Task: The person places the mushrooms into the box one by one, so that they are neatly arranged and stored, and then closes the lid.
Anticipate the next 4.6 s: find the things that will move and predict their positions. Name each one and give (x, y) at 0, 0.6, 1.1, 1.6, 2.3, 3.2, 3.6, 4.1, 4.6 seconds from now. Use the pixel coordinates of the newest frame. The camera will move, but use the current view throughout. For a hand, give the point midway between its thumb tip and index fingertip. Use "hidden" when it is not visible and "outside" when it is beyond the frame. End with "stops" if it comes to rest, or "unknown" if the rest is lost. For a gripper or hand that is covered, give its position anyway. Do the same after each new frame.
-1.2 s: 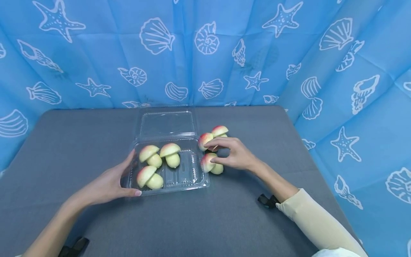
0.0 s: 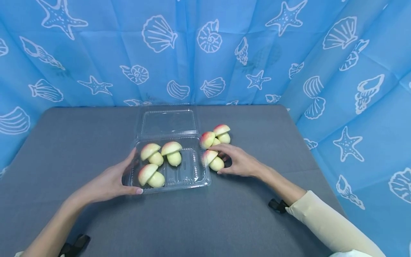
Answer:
red-capped yellow toy mushroom: (213, 161) (219, 157) (218, 154) (213, 151) (200, 155) (181, 164) (177, 167) (174, 169) (172, 171)
right hand: (217, 161) (223, 158) (223, 154) (218, 152) (205, 156) (186, 166) (181, 169) (178, 169) (176, 172)

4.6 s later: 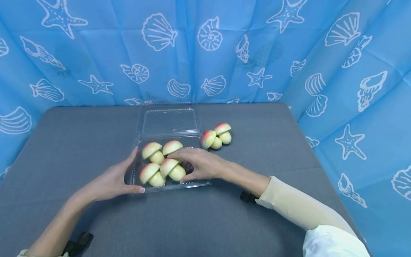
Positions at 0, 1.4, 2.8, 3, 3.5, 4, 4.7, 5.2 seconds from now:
right hand: (177, 171) (184, 170) (211, 145) (215, 140) (225, 130) (229, 126) (227, 131) (228, 130)

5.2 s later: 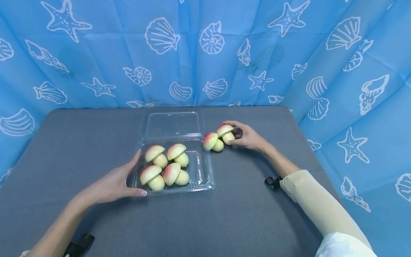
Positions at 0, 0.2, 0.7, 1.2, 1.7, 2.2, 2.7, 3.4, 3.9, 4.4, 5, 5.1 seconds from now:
red-capped yellow toy mushroom: (226, 134) (228, 133) (231, 132) (228, 132) (220, 135) (208, 141) (199, 145) (194, 151) (194, 152) (195, 156) stops
right hand: (229, 133) (231, 132) (236, 129) (233, 129) (224, 134) (213, 139) (203, 145) (198, 151) (197, 152) (198, 151) (208, 144) (210, 143)

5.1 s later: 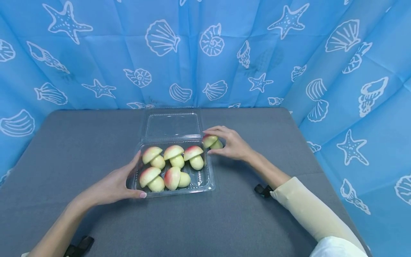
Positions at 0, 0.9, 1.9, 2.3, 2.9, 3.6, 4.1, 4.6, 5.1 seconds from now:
red-capped yellow toy mushroom: (213, 143) (220, 138) (220, 138) (221, 139) (220, 145) (212, 151) (207, 157) (200, 163) (197, 168)
right hand: (210, 144) (222, 136) (222, 137) (223, 139) (222, 144) (215, 152) (210, 158) (203, 165) (200, 170)

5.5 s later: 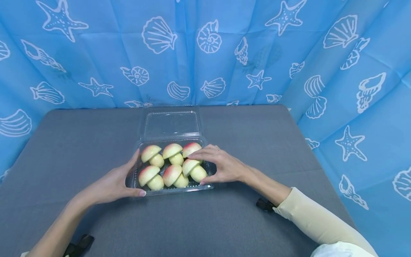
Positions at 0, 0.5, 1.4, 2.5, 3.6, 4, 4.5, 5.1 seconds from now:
clear plastic box's hinged lid: (171, 124) (171, 124) (171, 124) (171, 124) (171, 124) (171, 118) (171, 107) (168, 110)
right hand: (198, 172) (199, 171) (200, 171) (209, 139) (206, 129) (206, 127) (208, 126) (212, 126)

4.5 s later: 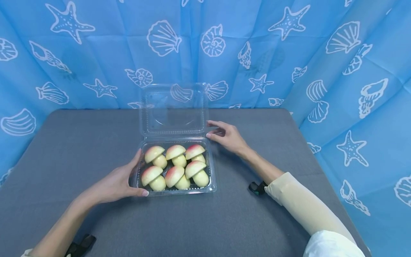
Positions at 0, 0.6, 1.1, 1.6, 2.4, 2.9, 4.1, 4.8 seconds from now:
clear plastic box's hinged lid: (174, 109) (172, 112) (170, 123) (173, 143) (175, 159) stops
right hand: (211, 129) (215, 128) (218, 133) (217, 141) (216, 151) (216, 158) (216, 167) (216, 167)

